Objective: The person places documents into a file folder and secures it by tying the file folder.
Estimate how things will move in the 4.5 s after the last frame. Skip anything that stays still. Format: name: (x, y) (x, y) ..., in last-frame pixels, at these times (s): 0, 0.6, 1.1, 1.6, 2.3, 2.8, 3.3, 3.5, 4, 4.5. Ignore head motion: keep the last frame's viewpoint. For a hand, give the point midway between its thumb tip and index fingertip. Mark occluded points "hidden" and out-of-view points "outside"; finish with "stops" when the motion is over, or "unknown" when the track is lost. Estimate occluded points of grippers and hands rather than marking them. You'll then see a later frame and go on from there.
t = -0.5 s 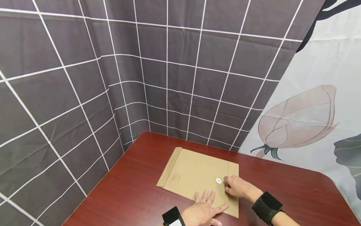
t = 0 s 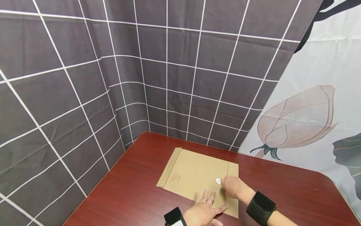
right hand: (228, 189) (218, 186) (218, 177) (224, 176) (222, 181) (214, 186) (220, 176) (224, 176) (223, 179) (221, 186)

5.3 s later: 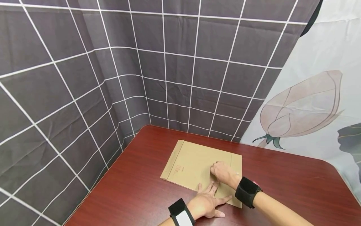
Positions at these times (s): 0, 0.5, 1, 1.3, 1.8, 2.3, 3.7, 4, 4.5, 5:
right hand: (218, 174) (220, 169) (230, 170) (224, 177) (218, 177) (220, 171) (226, 173) (222, 181) (219, 180) (220, 171)

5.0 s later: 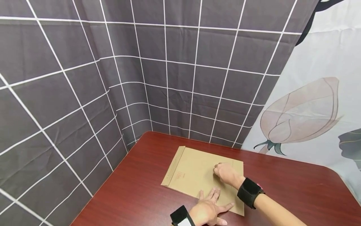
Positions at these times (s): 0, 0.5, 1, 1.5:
right hand: (221, 176) (229, 176) (232, 177) (226, 185)

